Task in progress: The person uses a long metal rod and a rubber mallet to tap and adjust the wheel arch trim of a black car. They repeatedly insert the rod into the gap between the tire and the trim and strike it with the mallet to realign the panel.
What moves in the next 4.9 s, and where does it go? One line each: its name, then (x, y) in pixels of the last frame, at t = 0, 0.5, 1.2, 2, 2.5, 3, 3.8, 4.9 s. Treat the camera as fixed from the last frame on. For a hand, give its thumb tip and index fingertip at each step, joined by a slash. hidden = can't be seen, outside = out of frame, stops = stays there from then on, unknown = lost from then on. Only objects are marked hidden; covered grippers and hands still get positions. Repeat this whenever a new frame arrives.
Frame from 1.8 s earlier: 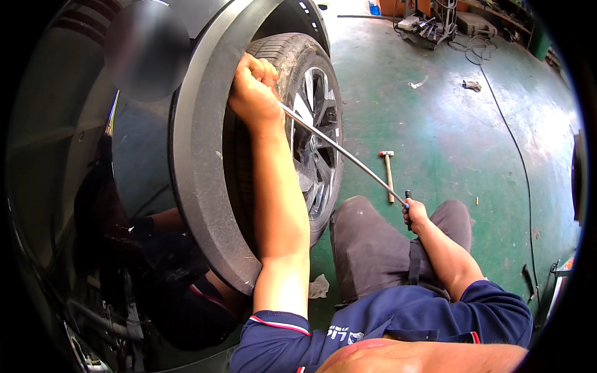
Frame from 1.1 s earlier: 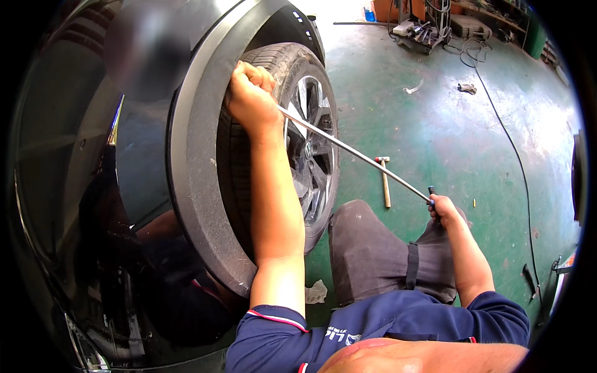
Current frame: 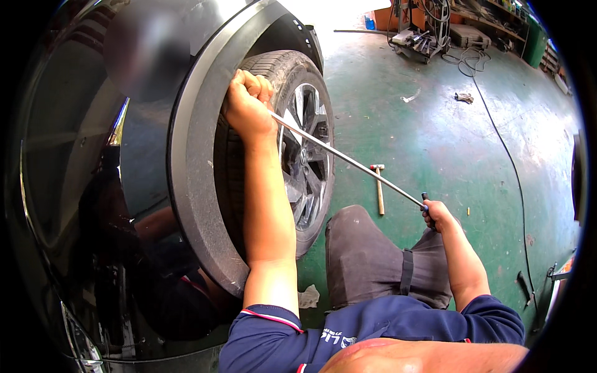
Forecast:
left hand: (238, 71)/(246, 97) (235, 72)/(243, 98) (238, 71)/(244, 97) (250, 65)/(259, 94) (225, 51)/(241, 80) (223, 52)/(241, 96) (223, 53)/(245, 90) (229, 51)/(246, 82)
right hand: (425, 203)/(425, 209) (410, 209)/(409, 214) (421, 198)/(421, 206) (430, 201)/(428, 209) (407, 207)/(406, 215) (432, 203)/(431, 210) (434, 202)/(432, 210) (426, 209)/(424, 217)

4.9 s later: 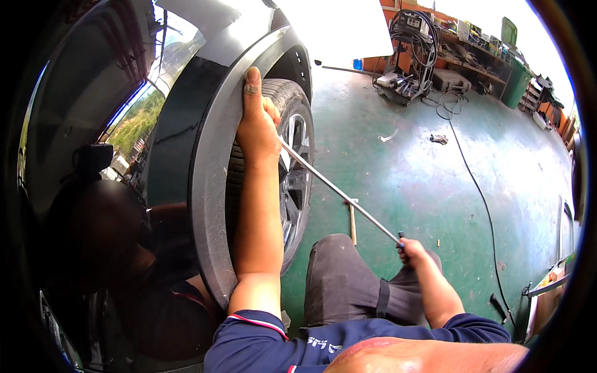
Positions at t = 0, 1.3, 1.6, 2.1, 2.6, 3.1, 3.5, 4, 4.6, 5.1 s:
long metal rod with black T-handle: (328, 184) (319, 187) (329, 180) (316, 188) (330, 178) (334, 176) (337, 178) (328, 182) (329, 186) (337, 183)
left hand: (252, 70)/(259, 103) (256, 75)/(263, 92) (252, 74)/(263, 99) (256, 73)/(262, 96) (257, 74)/(266, 86) (257, 74)/(266, 104) (257, 75)/(263, 115) (255, 73)/(263, 97) (255, 76)/(262, 111) (255, 76)/(262, 114)
right hand: (397, 240)/(396, 247) (381, 243)/(379, 251) (407, 234)/(404, 242) (386, 243)/(384, 250) (404, 236)/(401, 245) (413, 233)/(410, 241) (414, 234)/(412, 243) (401, 236)/(399, 244) (398, 243)/(396, 250) (414, 238)/(412, 246)

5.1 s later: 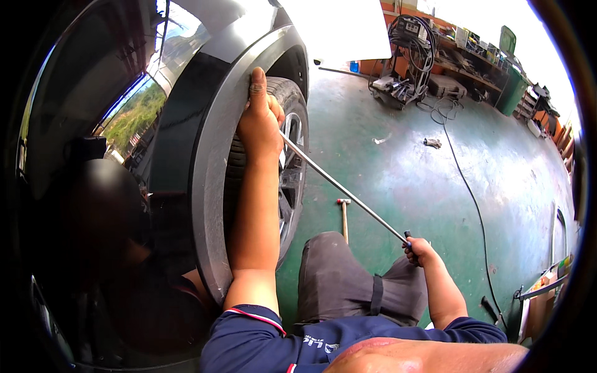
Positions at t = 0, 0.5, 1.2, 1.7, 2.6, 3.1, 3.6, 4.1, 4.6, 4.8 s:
long metal rod with black T-handle: (332, 181) (329, 181) (333, 179) (330, 182) (314, 184) (317, 188) (314, 177) (297, 166) (289, 162) (287, 162)
left hand: (258, 71)/(263, 108) (257, 70)/(256, 112) (259, 71)/(259, 115) (260, 72)/(263, 110) (260, 74)/(256, 113) (263, 72)/(260, 102) (250, 81)/(256, 119) (252, 87)/(260, 121) stops
right hand: (407, 238)/(405, 246) (405, 241)/(403, 248) (409, 236)/(405, 245) (398, 239)/(396, 246) (385, 244)/(383, 252) (376, 244)/(374, 253) (404, 86)/(408, 87) outside outside outside

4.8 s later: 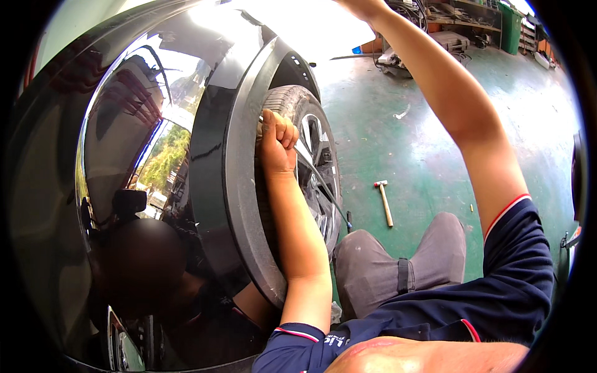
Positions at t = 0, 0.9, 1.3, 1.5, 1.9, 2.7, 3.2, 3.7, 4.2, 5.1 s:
small wooden-handled mallet with red tip: (385, 201) (384, 202) (389, 207) (374, 144) (317, 53) (277, 58) (350, 146) (383, 227) stops
left hand: (261, 112)/(277, 136) (234, 121)/(256, 140) (246, 126)/(266, 143) (257, 119)/(272, 137) (259, 118)/(276, 137) (265, 116)/(278, 132) (265, 114)/(278, 132) (258, 121)/(277, 127) (259, 120)/(273, 120) (250, 131)/(272, 134)
right hand: outside (383, 222)/(386, 220) (387, 212)/(389, 215) (389, 166)/(387, 169) (338, 102)/(327, 113) (309, 103)/(303, 120) (360, 171)/(364, 179) (353, 220)/(353, 201) (353, 231)/(359, 227) (379, 201)/(379, 205)

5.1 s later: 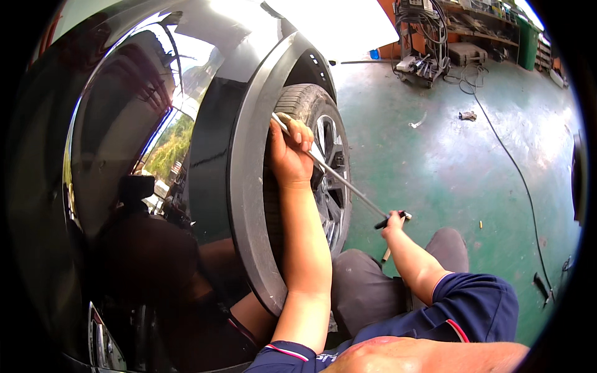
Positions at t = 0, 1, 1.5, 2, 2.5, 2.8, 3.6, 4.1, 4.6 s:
long metal rod with black T-handle: (329, 170) (376, 161) (382, 166) (383, 165) (378, 166) (380, 165) (379, 166) (369, 171) (377, 168)
left hand: (266, 121)/(291, 125) (273, 102)/(293, 111) (279, 110)/(305, 116) (274, 112)/(297, 113) (274, 111)/(292, 113) (278, 108)/(296, 113) (275, 108)/(295, 115) (274, 108)/(291, 118) (274, 112)/(296, 119)
right hand: (393, 209)/(392, 213) (449, 208)/(450, 210) (459, 215)/(459, 217) (458, 213)/(458, 215) (454, 214)/(455, 217) (457, 216)/(457, 218) (457, 217)/(458, 220) (441, 226)/(442, 228) (456, 220)/(457, 222)

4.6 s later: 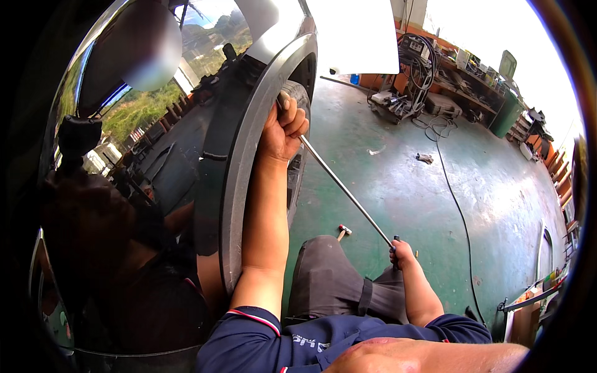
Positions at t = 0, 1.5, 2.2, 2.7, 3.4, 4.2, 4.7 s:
long metal rod with black T-handle: (334, 177) (331, 178) (319, 181) (334, 177) (321, 180) (332, 178) (319, 181)
right hand: (392, 242)/(393, 244) (391, 247)/(391, 248) (367, 248)/(368, 250) (393, 244)/(394, 246) (368, 248)/(368, 249) (390, 245)/(391, 247) (363, 248)/(365, 250)

